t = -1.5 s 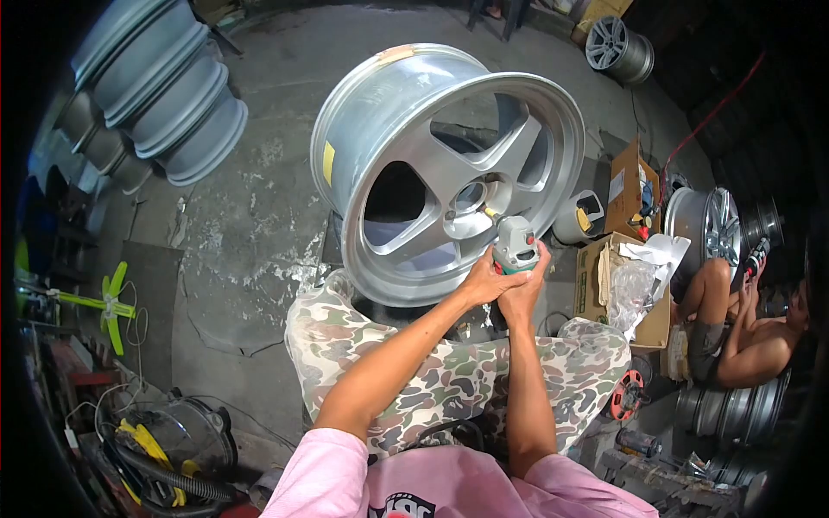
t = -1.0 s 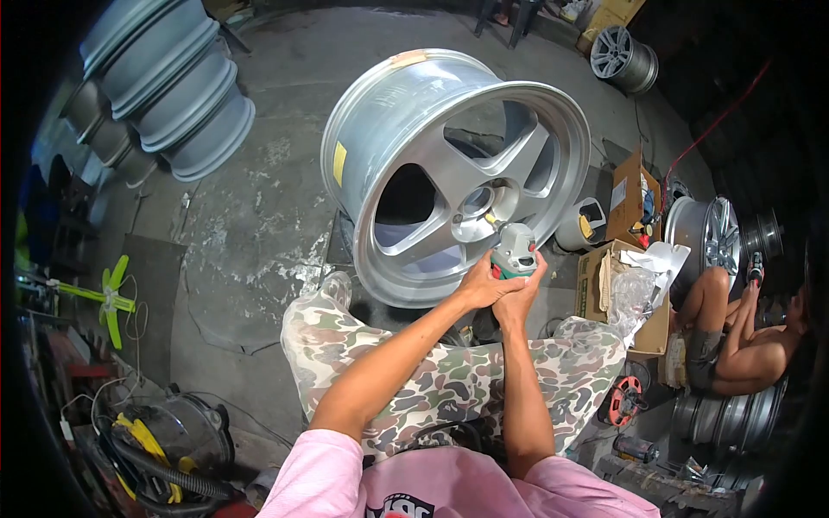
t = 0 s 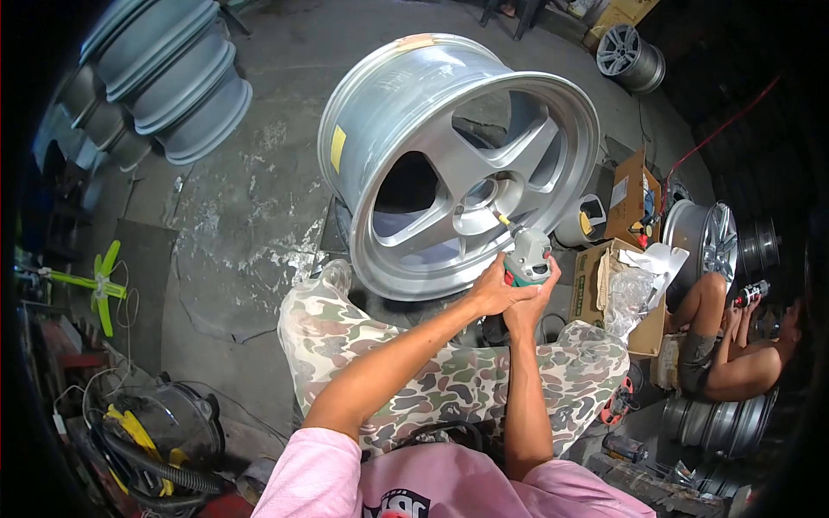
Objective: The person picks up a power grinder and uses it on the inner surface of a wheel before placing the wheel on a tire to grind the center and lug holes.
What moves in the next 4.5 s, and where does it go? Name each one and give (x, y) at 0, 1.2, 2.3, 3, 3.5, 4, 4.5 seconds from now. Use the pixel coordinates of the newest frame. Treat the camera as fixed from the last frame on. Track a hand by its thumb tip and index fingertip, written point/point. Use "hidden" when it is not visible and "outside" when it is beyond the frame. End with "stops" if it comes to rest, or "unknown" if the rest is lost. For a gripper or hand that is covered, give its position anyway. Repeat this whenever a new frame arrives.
green and grey power grinder: (527, 264) (527, 263) (525, 257) (532, 264) (548, 287) (544, 296) (553, 295)
left hand: (537, 292)/(514, 254) (536, 291)/(511, 256) (535, 286)/(511, 249) (541, 294)/(514, 256) (449, 291)/(414, 295) (404, 276)/(391, 273) (398, 211)/(380, 208)
right hand: (503, 274)/(547, 257) (503, 273)/(547, 255) (500, 270)/(545, 250) (508, 275)/(551, 258) (536, 277)/(572, 273) (556, 273)/(563, 268) (560, 275)/(569, 271)

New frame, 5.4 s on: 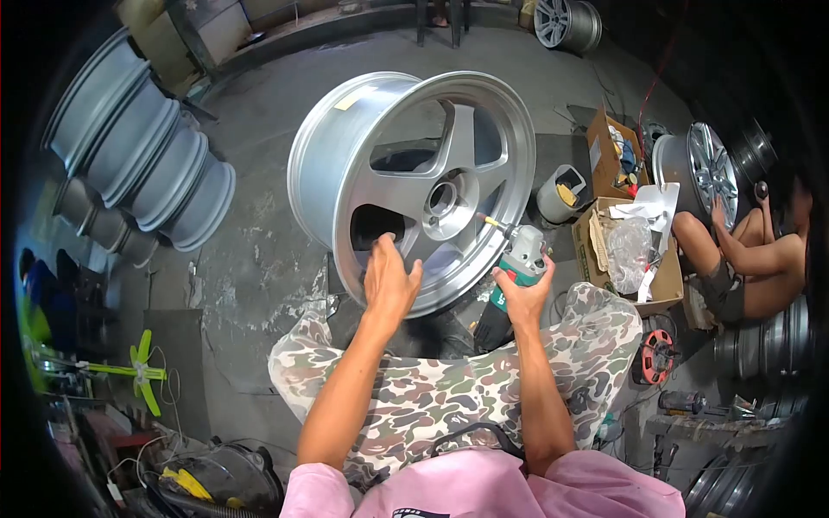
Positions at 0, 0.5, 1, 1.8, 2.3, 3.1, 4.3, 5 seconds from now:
green and grey power grinder: (516, 272) (525, 269) (522, 274) (499, 266) stops
left hand: (414, 261)/(393, 243) (419, 273)/(401, 245) (400, 274)/(391, 238) (511, 300)/(477, 277) (514, 288)/(488, 267) (510, 286)/(493, 265) stops
right hand: (496, 269)/(535, 250) (505, 271)/(541, 255) (499, 283)/(539, 258) (479, 277)/(519, 253) stops

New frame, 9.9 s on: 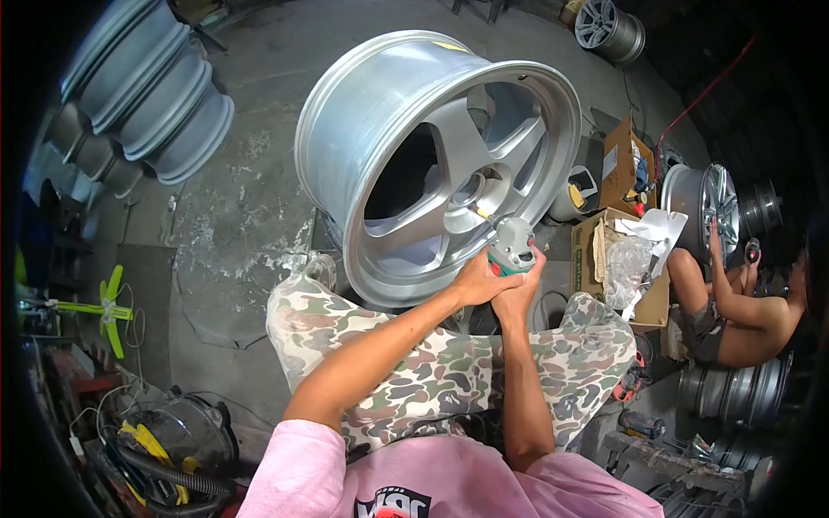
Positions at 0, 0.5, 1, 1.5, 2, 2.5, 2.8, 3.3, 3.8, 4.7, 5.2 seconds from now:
green and grey power grinder: (512, 251) (509, 250) (507, 250) (515, 257) (511, 252) (513, 256) (510, 253) (514, 257) (527, 275) (534, 281) (523, 250)
left hand: (523, 279)/(507, 250) (520, 277)/(504, 248) (520, 277)/(504, 247) (525, 285)/(509, 253) (522, 280)/(507, 250) (522, 283)/(507, 253) (523, 282)/(510, 251) (526, 285)/(507, 258) (428, 303)/(403, 328) (380, 182)/(345, 205) (504, 292)/(461, 271)
right hand: (489, 263)/(528, 246) (485, 262)/(526, 244) (485, 262)/(526, 244) (489, 268)/(529, 250) (489, 263)/(526, 247) (490, 266)/(530, 249) (488, 263)/(528, 246) (491, 267)/(530, 255) (520, 260)/(547, 260) (522, 274)/(555, 270) (499, 257)/(542, 242)

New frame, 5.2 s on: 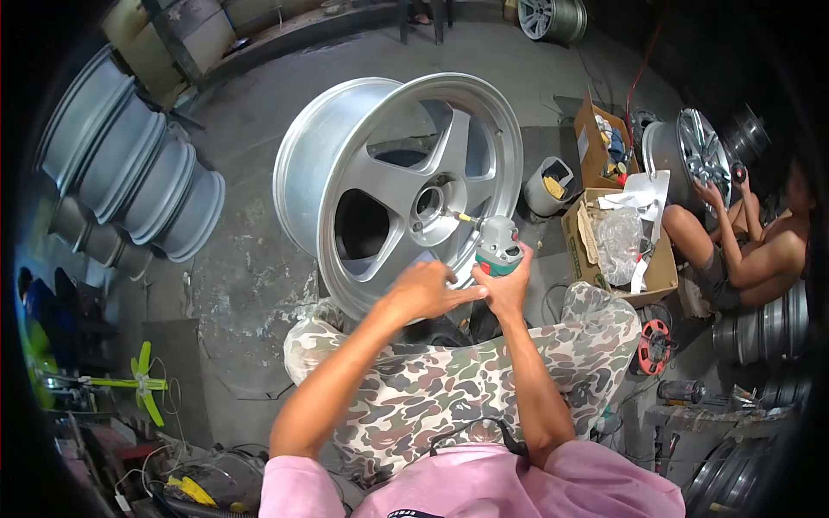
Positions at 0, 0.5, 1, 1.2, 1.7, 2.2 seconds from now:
green and grey power grinder: (499, 254) (479, 246) (481, 244) (477, 242) (480, 242) (481, 248)
left hand: (482, 296)/(444, 287) (498, 261)/(475, 251) (499, 261)/(485, 246) (498, 258)/(482, 246) (501, 258)/(484, 248) (503, 263)/(484, 252)
right hand: (477, 266)/(517, 242) (461, 259)/(498, 233) (469, 256)/(501, 234) (467, 256)/(497, 233) (475, 257)/(503, 234) (470, 259)/(501, 240)

